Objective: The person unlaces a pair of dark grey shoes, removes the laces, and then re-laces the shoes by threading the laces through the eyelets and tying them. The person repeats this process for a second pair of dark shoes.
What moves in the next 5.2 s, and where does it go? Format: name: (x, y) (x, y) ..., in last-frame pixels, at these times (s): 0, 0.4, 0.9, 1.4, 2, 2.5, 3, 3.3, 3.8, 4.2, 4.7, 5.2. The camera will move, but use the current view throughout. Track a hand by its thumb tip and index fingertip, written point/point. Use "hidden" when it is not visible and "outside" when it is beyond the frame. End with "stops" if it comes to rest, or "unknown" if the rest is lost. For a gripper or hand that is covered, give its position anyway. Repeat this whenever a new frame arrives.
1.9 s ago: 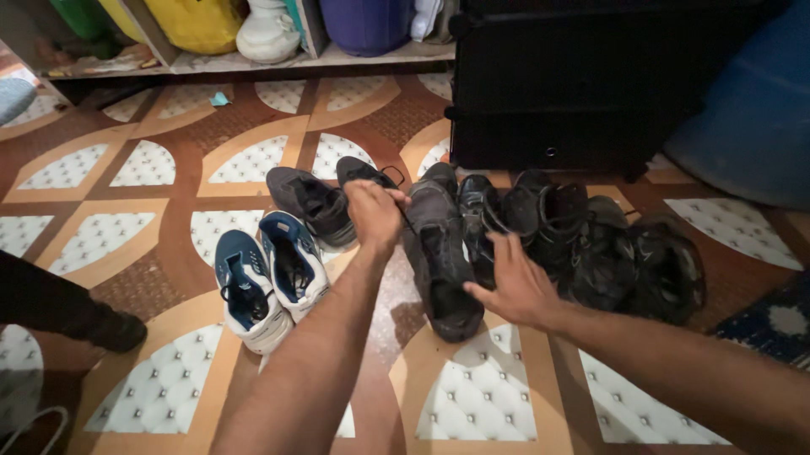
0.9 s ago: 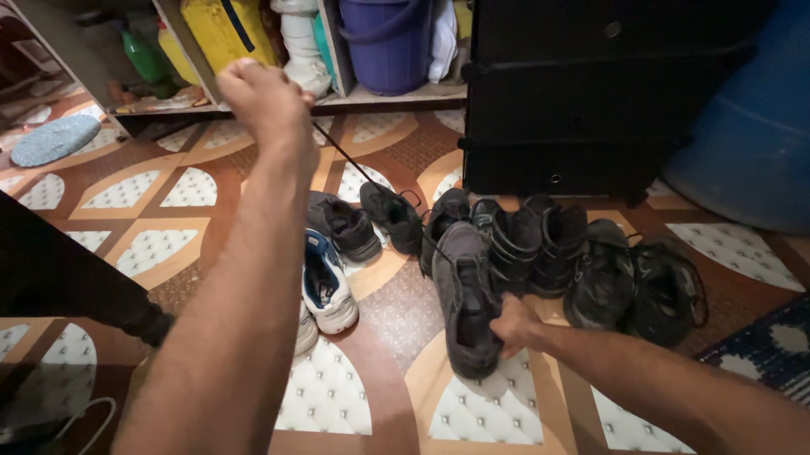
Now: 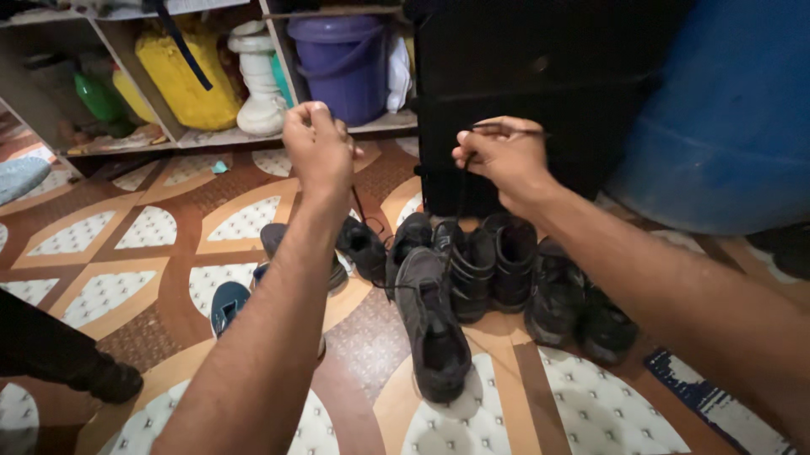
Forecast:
black shoelace: (370, 240) (399, 175) (409, 178) (368, 202) (314, 214) (331, 203) (375, 171) (386, 186) (376, 326) (396, 347) (394, 355) (392, 201)
left hand: (319, 98)/(325, 103) (372, 82)/(379, 92) (389, 46)/(395, 60) (302, 73)/(316, 80) (172, 99)/(190, 108) (256, 81)/(268, 87) (353, 60)/(353, 68) (351, 58)/(357, 67) (376, 222)/(385, 231) (409, 284)/(406, 285) (407, 282)/(404, 284) (356, 72)/(357, 84)
right hand: (462, 134)/(467, 134) (436, 101)/(427, 102) (415, 92)/(407, 92) (417, 273)/(429, 260) (462, 317)/(472, 308) (429, 172)/(421, 182) (383, 106)/(373, 107) (397, 110)/(385, 113) (434, 287)/(446, 280) (437, 296)/(450, 288) (455, 277)/(455, 285) (388, 90)/(383, 104)

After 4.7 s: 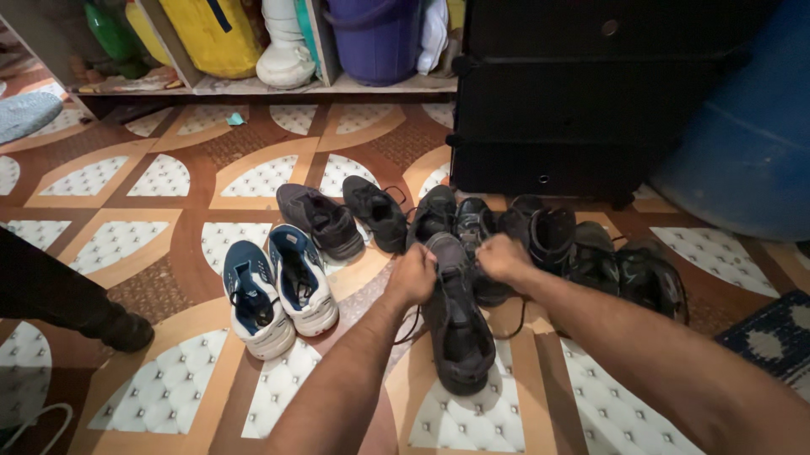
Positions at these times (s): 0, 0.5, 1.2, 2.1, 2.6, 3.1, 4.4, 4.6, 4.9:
dark grey shoe: (457, 313) (457, 319) (457, 319) (474, 327) (480, 320) (565, 231) (565, 247) (573, 248) (585, 246)
black shoelace: (410, 329) (436, 162) (392, 316) (514, 234) (508, 231) (515, 188) (520, 218) stops
left hand: (431, 255)/(427, 256) outside/(410, 10) (355, 132)/(363, 140) (452, 277)/(421, 291) (448, 286)/(432, 285) (508, 201)/(505, 194) (514, 216)/(508, 211) (514, 212)/(512, 212) (508, 210)/(508, 212)
right hand: (481, 253)/(480, 261) (449, 18)/(440, 37) (459, 128)/(461, 125) (565, 185)/(567, 186) (561, 182)/(560, 179) (528, 165)/(528, 159) (530, 219)/(535, 211) (532, 218)/(532, 209) (535, 220)/(537, 200)

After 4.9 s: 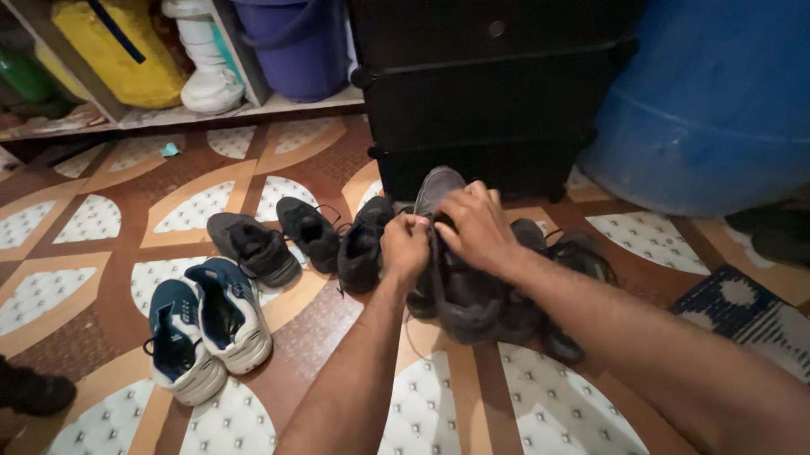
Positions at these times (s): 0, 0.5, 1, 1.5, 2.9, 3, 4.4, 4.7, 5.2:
dark grey shoe: (461, 258) (467, 250) (480, 248) (472, 246) (393, 296) (392, 296) (374, 307) (370, 308) (369, 312)
black shoelace: (430, 222) (411, 208) (323, 182) (340, 315) (390, 231) (390, 232) (380, 247) (382, 249) (377, 254)
left hand: (422, 220)/(424, 222) (356, 183)/(364, 179) (187, 157)/(188, 153) (260, 278)/(259, 285) (391, 231)/(389, 230) (390, 233)/(387, 232) (377, 246)/(379, 252) (377, 250)/(377, 251) (377, 252)/(364, 253)
right hand: (439, 229)/(439, 210) (493, 255)/(522, 218) (503, 243)/(529, 212) (496, 225)/(500, 210) (421, 234)/(404, 224) (421, 237)/(404, 227) (391, 265)/(378, 238) (388, 269)/(374, 237) (384, 278)/(368, 244)

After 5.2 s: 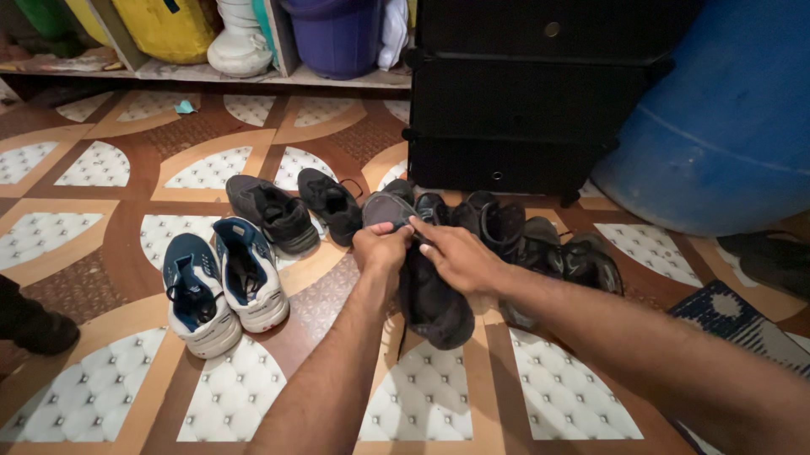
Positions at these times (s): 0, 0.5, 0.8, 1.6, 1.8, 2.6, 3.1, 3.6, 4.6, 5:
dark grey shoe: (423, 272) (415, 264) (412, 272) (409, 276) (411, 278) (410, 278) (413, 279) (411, 279) (415, 286) (415, 288)
black shoelace: (408, 229) (413, 241) (428, 239) (506, 188) (521, 189) (430, 235) (395, 276) (392, 276) (367, 267) (323, 254)
left hand: (409, 226)/(394, 226) (415, 240)/(391, 235) (421, 267)/(354, 254) (414, 296)/(376, 284) (381, 272)/(361, 285) (413, 274)/(384, 269) (389, 281)/(386, 277) (389, 283)/(385, 276) (316, 261)/(319, 262) (204, 240)/(215, 234)
right hand: (424, 248)/(410, 213) (422, 242)/(423, 238) (452, 204)/(454, 213) (622, 124)/(597, 130) (654, 123)/(617, 128) (474, 198)/(467, 198) (407, 273)/(405, 269) (395, 268)/(399, 267) (451, 290)/(453, 239) (452, 293)/(455, 241)

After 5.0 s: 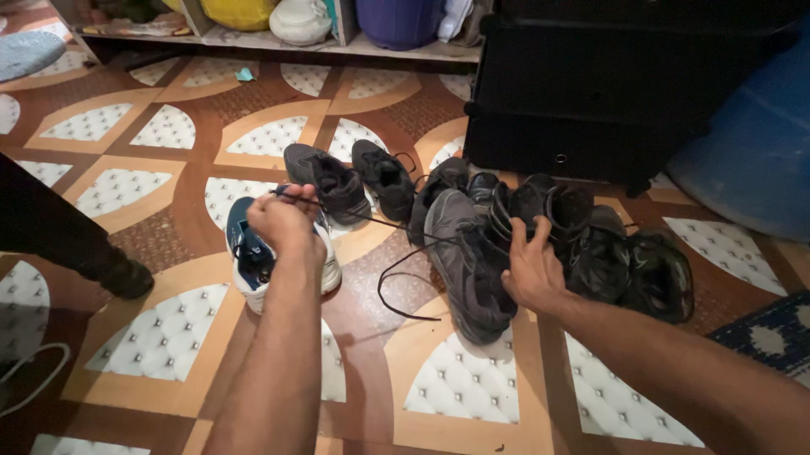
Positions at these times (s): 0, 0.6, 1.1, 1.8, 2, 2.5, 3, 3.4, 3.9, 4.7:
black shoelace: (380, 222) (421, 251) (439, 247) (375, 231) (386, 255) (475, 242) stops
left hand: (269, 198)/(279, 192) (408, 269)/(390, 256) (425, 255)/(418, 263) (255, 200)/(261, 206) (326, 193)/(322, 192) (483, 246)/(478, 246) stops
right hand: (509, 275)/(518, 220) (488, 254)/(497, 242) (496, 245)/(495, 238) stops

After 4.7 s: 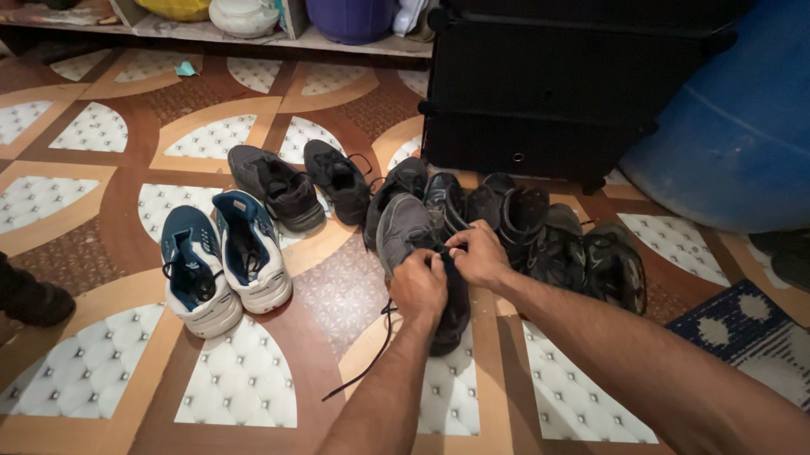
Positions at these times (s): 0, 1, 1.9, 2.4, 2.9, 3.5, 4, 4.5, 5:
black shoelace: (438, 252) (434, 252) (438, 255) (437, 257) (449, 231) (516, 188) (440, 235) (405, 266) (409, 275)
left hand: (438, 255)/(433, 257) (434, 254)/(431, 256) (437, 259)/(435, 262) (438, 258)/(436, 261) (430, 290)/(377, 249) (408, 291)/(385, 282) (410, 282)/(400, 277) (393, 278)/(392, 272) (401, 280)/(399, 277)
right hand: (453, 253)/(449, 246) (452, 256)/(447, 251) (448, 260)/(446, 250) (446, 253)/(445, 248) (488, 193)/(486, 193) (626, 113)/(599, 117) (465, 215)/(459, 213) (412, 267)/(414, 267) (414, 273)/(420, 273)

